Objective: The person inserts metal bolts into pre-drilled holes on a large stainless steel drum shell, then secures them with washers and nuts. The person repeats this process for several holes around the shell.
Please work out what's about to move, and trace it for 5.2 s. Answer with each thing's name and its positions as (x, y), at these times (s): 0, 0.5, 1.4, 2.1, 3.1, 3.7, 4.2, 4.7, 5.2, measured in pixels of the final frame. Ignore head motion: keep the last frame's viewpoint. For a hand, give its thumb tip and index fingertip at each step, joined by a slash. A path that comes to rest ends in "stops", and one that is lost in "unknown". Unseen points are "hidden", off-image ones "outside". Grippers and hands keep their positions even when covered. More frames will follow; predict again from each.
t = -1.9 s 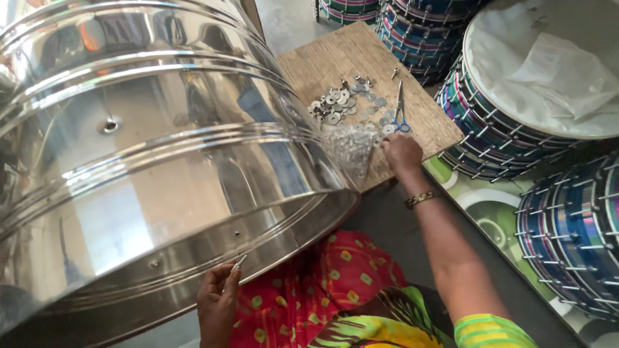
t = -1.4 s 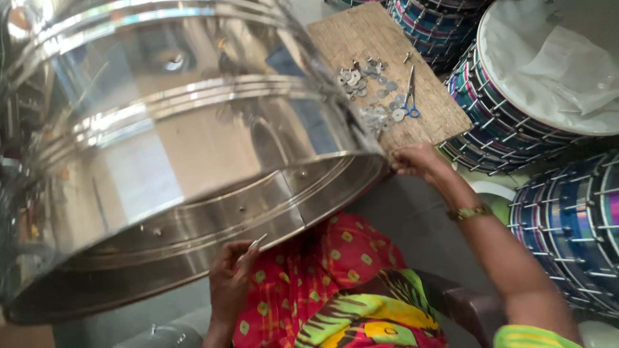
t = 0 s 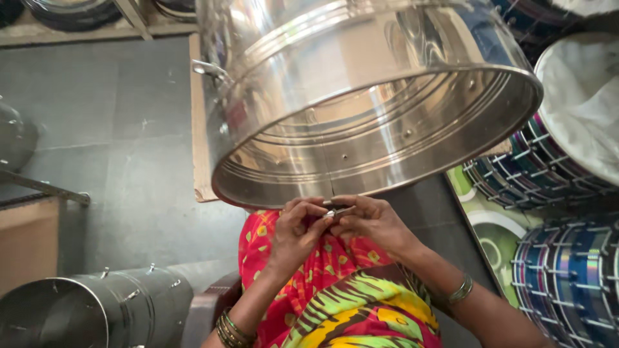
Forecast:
large stainless steel drum shell: (363, 92) (363, 92) (362, 57) (336, 59) (337, 59) (333, 62) (344, 44) stops
metal lug bolt: (330, 215) (311, 196) (175, 163) (263, 9) outside (308, 2) outside outside outside
flat metal washer: (334, 214) (311, 196) (174, 168) (261, 11) outside hidden hidden hidden hidden
left hand: (327, 220)/(322, 213) (305, 203)/(304, 196) (171, 180)/(168, 169) (251, 14)/(243, 15) outside outside outside outside outside
right hand: (345, 222)/(332, 203) (444, 163)/(436, 152) (495, 128)/(503, 135) (490, 128)/(498, 82) (474, 132)/(490, 80) (467, 140)/(489, 81) (349, 175)/(347, 177) (334, 75)/(330, 56) (338, 65)/(326, 57)

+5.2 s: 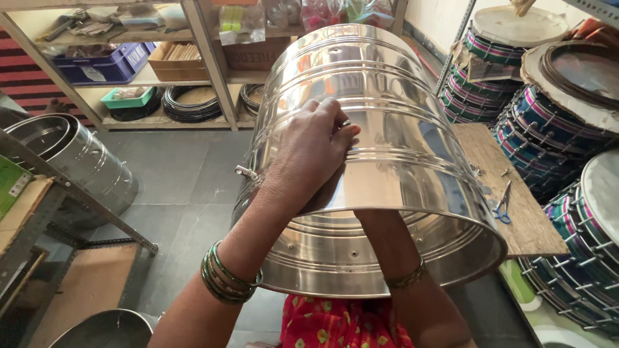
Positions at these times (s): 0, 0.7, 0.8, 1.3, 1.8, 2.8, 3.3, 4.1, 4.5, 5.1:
right hand: (366, 166)/(357, 159) (367, 166)/(353, 159) (367, 166)/(353, 159) (365, 168)/(351, 161) (366, 170)/(355, 164) (360, 172)/(349, 164) (373, 173)/(361, 166) (351, 177)/(351, 170) stops

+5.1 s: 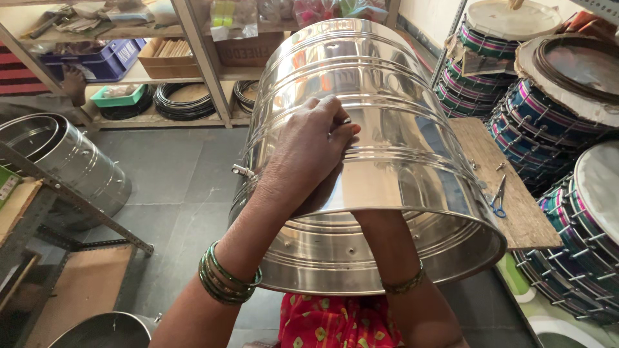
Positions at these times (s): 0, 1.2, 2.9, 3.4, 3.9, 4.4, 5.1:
metal lug bolt: (346, 122) (344, 121) hidden (295, 129) hidden hidden hidden
left hand: (352, 128)/(341, 120) (351, 125)/(337, 119) (341, 123)/(330, 119) (309, 142)/(299, 148) (306, 151)/(299, 159) (306, 155)/(298, 162) (340, 120)/(323, 118)
right hand: (348, 174)/(352, 162) (353, 166)/(354, 156) (328, 225)/(322, 229) (442, 339)/(440, 344) (488, 219)/(486, 217) (469, 212)/(475, 205) (606, 233)/(604, 240)

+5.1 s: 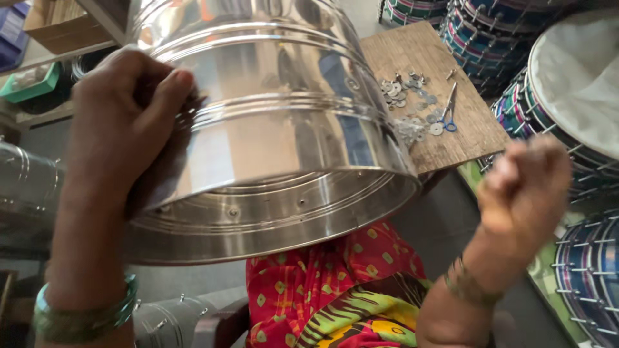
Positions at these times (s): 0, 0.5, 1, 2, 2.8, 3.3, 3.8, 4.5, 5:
metal lug bolt: hidden (180, 74) (171, 70) (191, 68) (197, 67) (195, 67) (190, 67) (187, 72) (178, 79)
left hand: (185, 78)/(170, 78) (189, 81)/(176, 74) (180, 78)/(168, 71) (202, 75)/(189, 68) (205, 76)/(191, 69) (206, 77)/(191, 70) (200, 75)/(188, 73) (198, 77)/(190, 59) (192, 85)/(191, 63)
right hand: (531, 151)/(531, 158) (246, 134)/(248, 117) (283, 96)/(263, 91) (235, 142)/(232, 109) (247, 112)/(251, 98) (235, 128)/(238, 101) (263, 92)/(241, 88) (274, 115)/(273, 94) (285, 122)/(286, 103)

